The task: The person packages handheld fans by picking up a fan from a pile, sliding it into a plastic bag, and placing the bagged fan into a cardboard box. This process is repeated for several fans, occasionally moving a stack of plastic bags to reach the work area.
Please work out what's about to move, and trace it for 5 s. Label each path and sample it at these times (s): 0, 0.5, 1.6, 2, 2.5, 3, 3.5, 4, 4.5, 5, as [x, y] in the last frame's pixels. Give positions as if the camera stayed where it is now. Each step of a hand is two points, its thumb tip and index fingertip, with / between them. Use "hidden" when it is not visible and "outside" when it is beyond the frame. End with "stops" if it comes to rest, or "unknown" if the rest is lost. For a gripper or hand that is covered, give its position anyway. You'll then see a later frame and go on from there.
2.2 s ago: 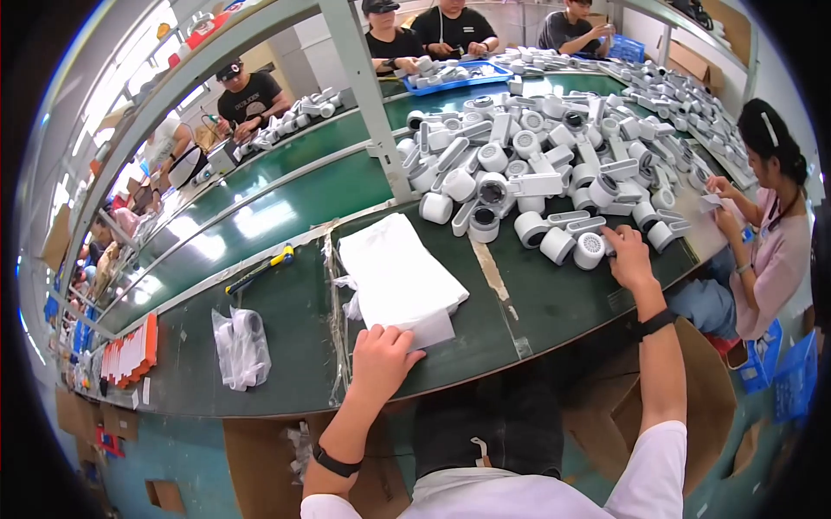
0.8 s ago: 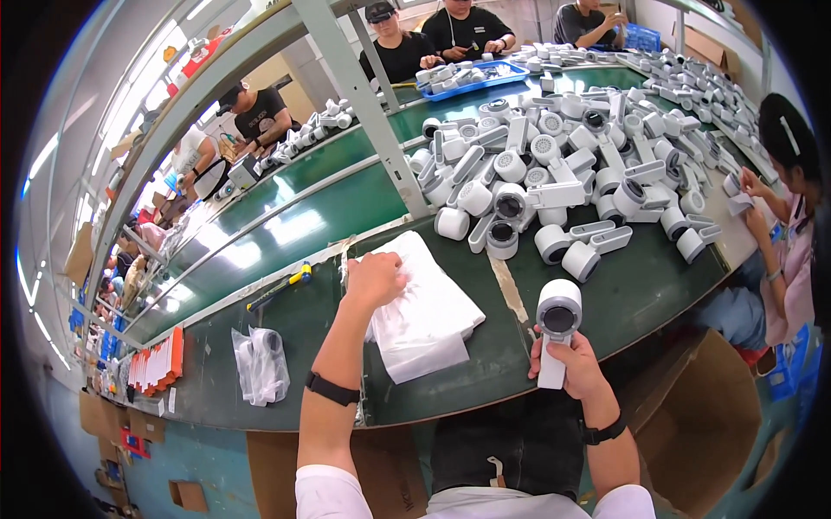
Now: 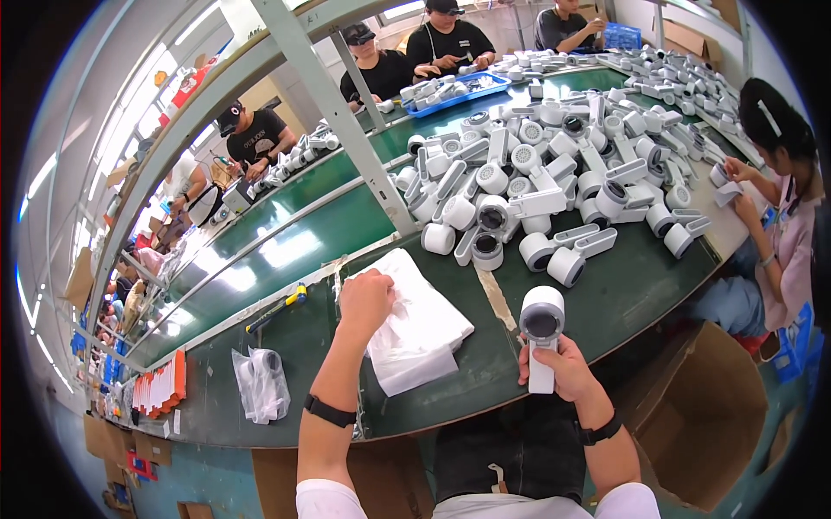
white handheld fan: [541, 332] hidden [548, 328] [509, 344] [469, 371] [473, 373] [456, 381] [481, 357] [470, 319] [486, 326]
left hand: [391, 293]/[388, 287] [376, 274]/[375, 268] [419, 342]/[417, 339] [412, 327]/[412, 323] [405, 328]/[401, 318] [406, 343]/[399, 337] [418, 331]/[416, 325] [417, 346]/[413, 343] [439, 348]/[441, 345] [418, 330]/[425, 328]

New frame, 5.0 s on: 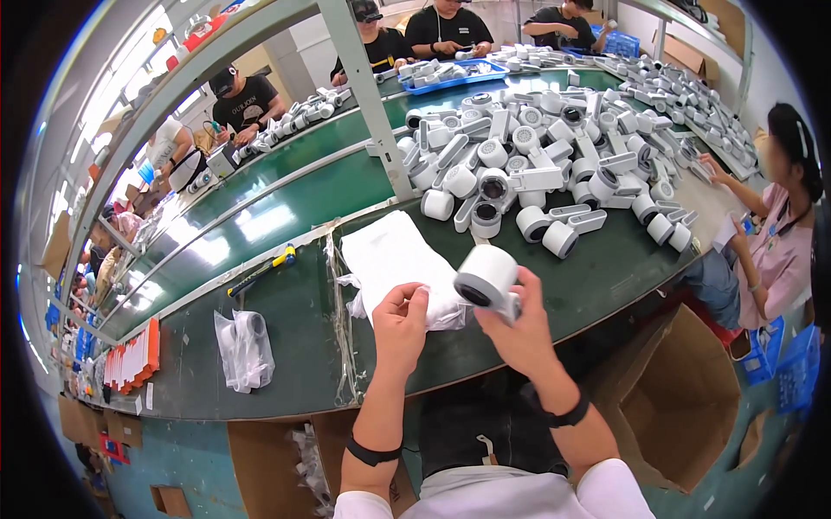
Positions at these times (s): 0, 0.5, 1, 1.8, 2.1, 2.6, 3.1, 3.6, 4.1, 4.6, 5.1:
white handheld fan: [490, 285] [461, 342] [466, 347] [456, 304] [467, 291] [431, 304] [418, 306] [383, 302] [379, 295] [407, 285] [410, 278]
clear plastic bag: [406, 276] [413, 282] [409, 276] [448, 280] [458, 281] [431, 289] [422, 290] [384, 303] [379, 297] [411, 292] [417, 293]
left hand: [421, 288]/[427, 287] [442, 297]/[445, 291] [424, 287]/[426, 279] [458, 320]/[459, 309] [464, 350]/[464, 339] [426, 336]/[423, 314] [412, 340]/[406, 326] [396, 337]/[379, 322] [394, 330]/[381, 318] [403, 326]/[398, 317] [402, 386]/[410, 370]
right hand: [486, 306]/[510, 268] [480, 359]/[477, 294] [481, 355]/[485, 299] [460, 312]/[470, 281] [464, 308]/[463, 272] [435, 315]/[436, 303] [447, 304]/[444, 301] [455, 358]/[452, 339] [439, 343]/[438, 329] [425, 346]/[447, 296] [444, 325]/[437, 313]

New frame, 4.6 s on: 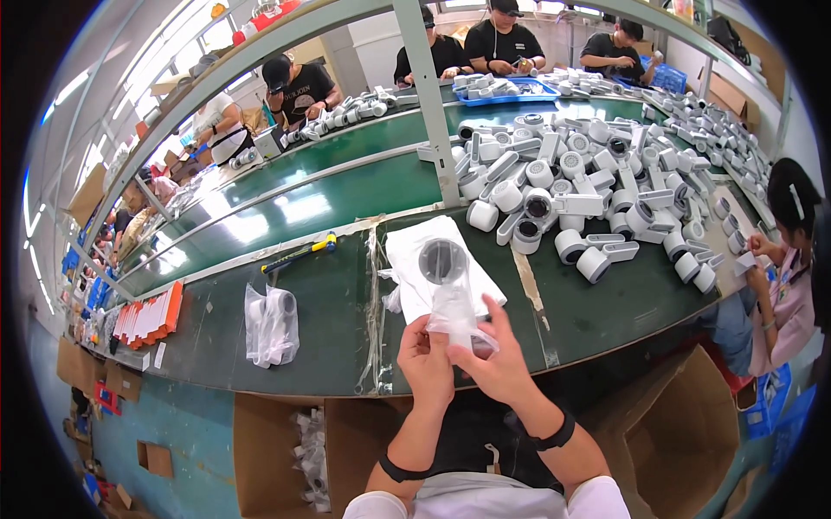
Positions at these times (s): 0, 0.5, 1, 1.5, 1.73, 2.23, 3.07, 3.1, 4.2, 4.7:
white handheld fan: [448, 285] [453, 279] [393, 315] [443, 352] [367, 331] [300, 310] [294, 317] stops
clear plastic bag: [451, 292] [458, 293] [396, 322] [445, 360] [369, 336] [300, 310] [294, 319] stops
white handheld fan: [558, 205] [558, 205] [558, 205] [558, 205] [558, 205] [558, 205] [558, 205] [558, 205] [565, 187] [510, 315]
left hand: [436, 325]/[432, 316] [429, 380]/[438, 365] [416, 334]/[419, 317] [452, 388]/[453, 356] [379, 358]/[361, 334] [307, 329]/[290, 330] [443, 322]/[433, 307] [442, 321]/[432, 308] [436, 306]/[434, 302] [444, 301]/[443, 299]
right hand: [455, 346]/[481, 302] [476, 328]/[470, 317] [472, 349]/[473, 322] [449, 309]/[442, 296] [485, 328]/[475, 313] [485, 348]/[484, 345] [526, 297]/[532, 286] [538, 283]/[545, 274] [571, 228]/[570, 210] [493, 350]/[501, 334]

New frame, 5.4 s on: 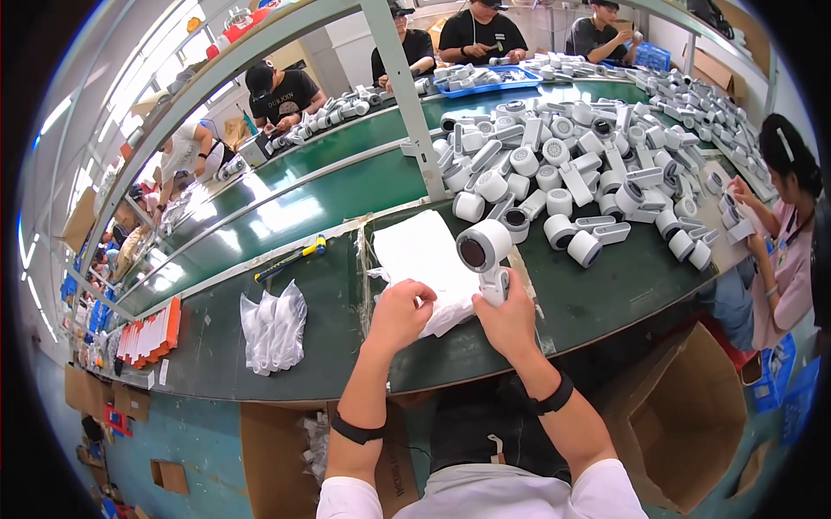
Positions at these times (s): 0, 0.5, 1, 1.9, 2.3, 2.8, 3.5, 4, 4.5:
white handheld fan: [487, 259] [497, 285] [483, 341] [463, 349] [471, 341] [480, 328] [480, 313] [413, 314] [364, 317]
clear plastic bag: [426, 278] [424, 277] [434, 274] [437, 278] [439, 282] [470, 315] [477, 309] [419, 307] [369, 312]
left hand: [436, 300]/[432, 296] [413, 269]/[411, 265] [434, 301]/[432, 297] [435, 312]/[440, 311] [444, 321]/[446, 318] [469, 364]/[467, 360] [446, 356]/[446, 338] [416, 343]/[425, 330] [371, 347]/[379, 338]
right hand: [477, 297]/[496, 275] [480, 321]/[495, 301] [486, 363]/[487, 330] [471, 371]/[466, 333] [481, 360]/[491, 316] [484, 345]/[494, 311] [475, 329]/[486, 312] [476, 325]/[473, 314] [426, 363]/[432, 332]

